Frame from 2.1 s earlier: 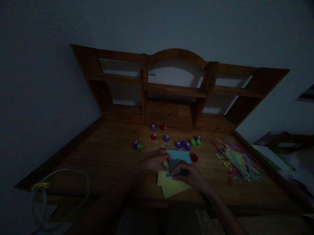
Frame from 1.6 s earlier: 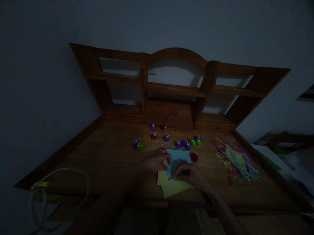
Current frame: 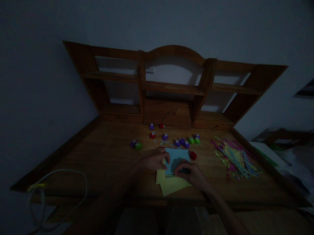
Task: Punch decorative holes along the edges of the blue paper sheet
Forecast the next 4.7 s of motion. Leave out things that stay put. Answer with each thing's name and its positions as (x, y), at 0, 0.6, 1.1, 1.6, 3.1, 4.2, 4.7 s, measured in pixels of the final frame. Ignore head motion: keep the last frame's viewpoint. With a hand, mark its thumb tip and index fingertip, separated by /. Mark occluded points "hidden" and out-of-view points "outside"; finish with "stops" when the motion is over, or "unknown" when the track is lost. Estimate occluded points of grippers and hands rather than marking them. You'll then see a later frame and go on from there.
left hand: (166, 169)/(169, 164) (167, 169)/(169, 164) (167, 170)/(169, 164) (166, 169)/(169, 164) (166, 169)/(169, 164) (175, 178)/(175, 177) (164, 183)/(175, 171)
right hand: (176, 175)/(176, 174) (177, 175)/(178, 173) (180, 180)/(179, 172) (181, 179)/(181, 177) (185, 180)/(182, 168) (179, 175)/(176, 175) (179, 177)/(178, 174)

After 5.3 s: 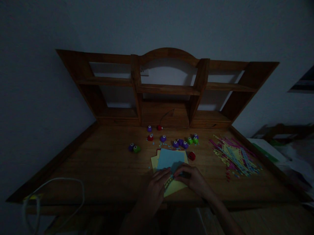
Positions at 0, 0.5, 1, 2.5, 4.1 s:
blue paper sheet: (171, 161) (171, 161) (171, 161) (171, 161) (186, 178)
punched blue paper strip: (169, 181) (172, 179) (172, 185) (177, 194) hidden
yellow paper sheet: (171, 183) (171, 183) (171, 183) (171, 183) (163, 171)
left hand: (163, 185)/(175, 173) (163, 185)/(174, 172) (162, 185)/(175, 171) (164, 188)/(176, 174) (178, 213)/(190, 198)
right hand: (175, 179)/(175, 177) (180, 183)/(177, 172) (179, 183)/(179, 179) (187, 186)/(187, 184) (201, 176)/(191, 181)

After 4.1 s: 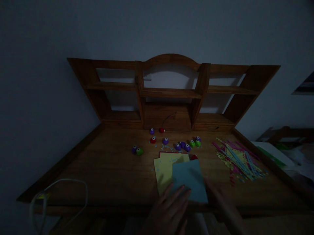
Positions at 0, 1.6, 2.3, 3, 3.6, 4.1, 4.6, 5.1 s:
blue paper sheet: (189, 181) (221, 170) (221, 169) (222, 169) (222, 170) (222, 170) (222, 170) (226, 170)
yellow paper sheet: (166, 174) (160, 142) (176, 154) (177, 171) stops
left hand: (181, 217)/(193, 201) (144, 154)/(148, 148) (152, 170)/(161, 160) (157, 192)/(170, 181) (163, 192)/(171, 184) (160, 191)/(173, 183) (167, 190)/(174, 180) (194, 162)/(202, 163)
right hand: (204, 179)/(194, 185) (226, 173)/(223, 172) (226, 172)/(223, 173) (227, 174)/(224, 172) (227, 174)/(225, 174) (227, 174)/(225, 172) (227, 172)/(225, 172) (231, 174)/(227, 174)

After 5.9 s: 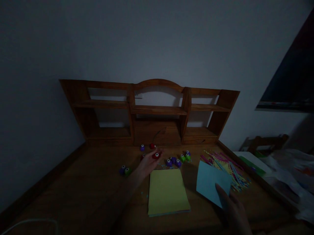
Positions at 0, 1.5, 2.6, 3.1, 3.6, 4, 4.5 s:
blue paper sheet: (213, 184) (173, 149) (166, 156) (165, 158) (165, 160) stops
red craft punch: (156, 156) (153, 152) stops
right hand: (219, 187)/(217, 186) (178, 148)/(176, 149) (171, 154)/(170, 155) (169, 156)/(168, 158) (169, 157)/(169, 159) stops

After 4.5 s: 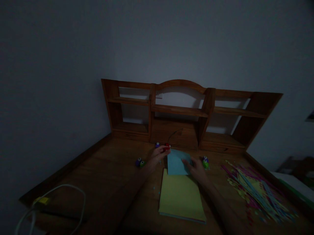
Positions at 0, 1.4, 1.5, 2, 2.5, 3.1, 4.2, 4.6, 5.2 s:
left hand: (171, 151)/(170, 148) (164, 145)/(165, 145) (163, 145)/(165, 145) (165, 147)/(166, 145) (166, 148)/(167, 145) (168, 149)/(169, 147) (172, 153)/(172, 151) stops

